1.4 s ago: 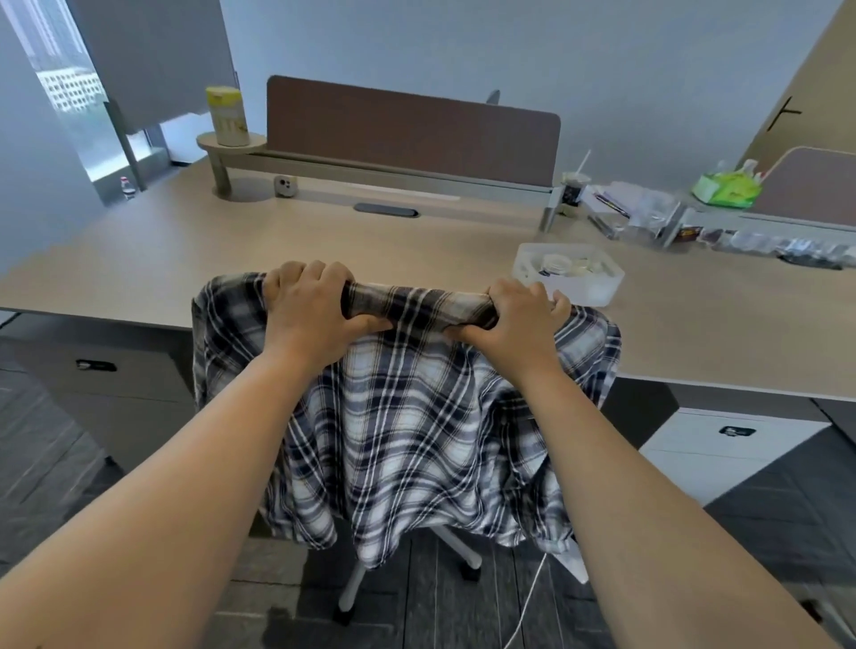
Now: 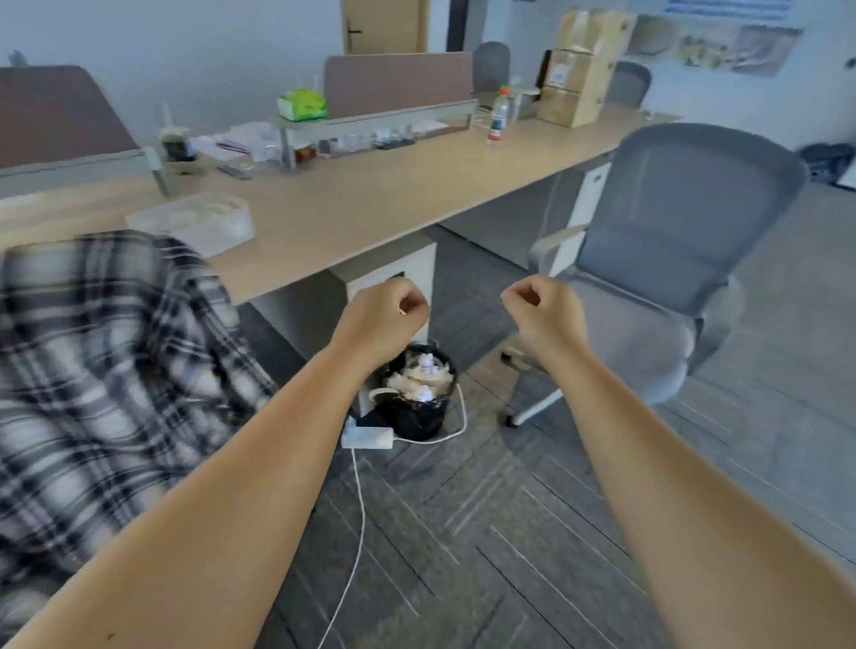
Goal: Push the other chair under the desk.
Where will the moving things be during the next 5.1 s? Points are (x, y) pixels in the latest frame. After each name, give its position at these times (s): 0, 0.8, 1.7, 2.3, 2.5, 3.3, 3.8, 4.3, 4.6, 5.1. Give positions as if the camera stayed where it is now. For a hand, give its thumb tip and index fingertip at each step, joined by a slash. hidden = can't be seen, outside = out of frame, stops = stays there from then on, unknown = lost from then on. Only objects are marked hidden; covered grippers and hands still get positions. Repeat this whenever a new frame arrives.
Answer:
grey mesh office chair: (655, 281) (655, 281) (655, 281) (630, 261) (624, 263) (658, 277) (663, 283) (662, 290) (655, 289) (623, 277)
left hand: (425, 299)/(428, 305) (715, 259)/(710, 264) (797, 192)/(798, 194) (800, 153)/(773, 166) (788, 154)/(755, 159) (819, 182)/(809, 172) (833, 179)/(817, 184) (832, 191)/(806, 189) (811, 189)/(784, 188) (753, 176)/(731, 175)
right hand: (507, 287)/(503, 297) (801, 275)/(792, 277) outside (827, 172)/(817, 177) (813, 165)/(804, 170) (800, 159)/(786, 151) (818, 178)/(806, 153) (825, 185)/(805, 176) (816, 185)/(802, 179) (766, 170)/(755, 166)

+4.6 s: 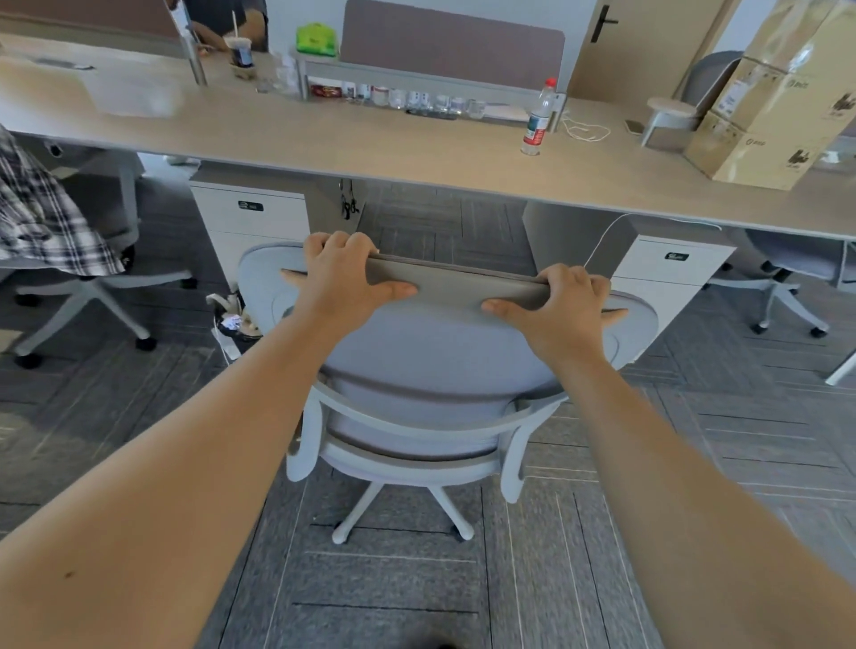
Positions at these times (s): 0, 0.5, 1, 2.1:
grey mesh office chair: (428, 375) (422, 341) (411, 285) (446, 236)
left hand: (413, 279)/(371, 251) (408, 225)/(373, 203) (397, 161)/(375, 147) (460, 113)/(435, 107)
right hand: (487, 298)/(531, 290) (465, 235)/(503, 234) (443, 168)/(476, 177) (493, 119)/(517, 118)

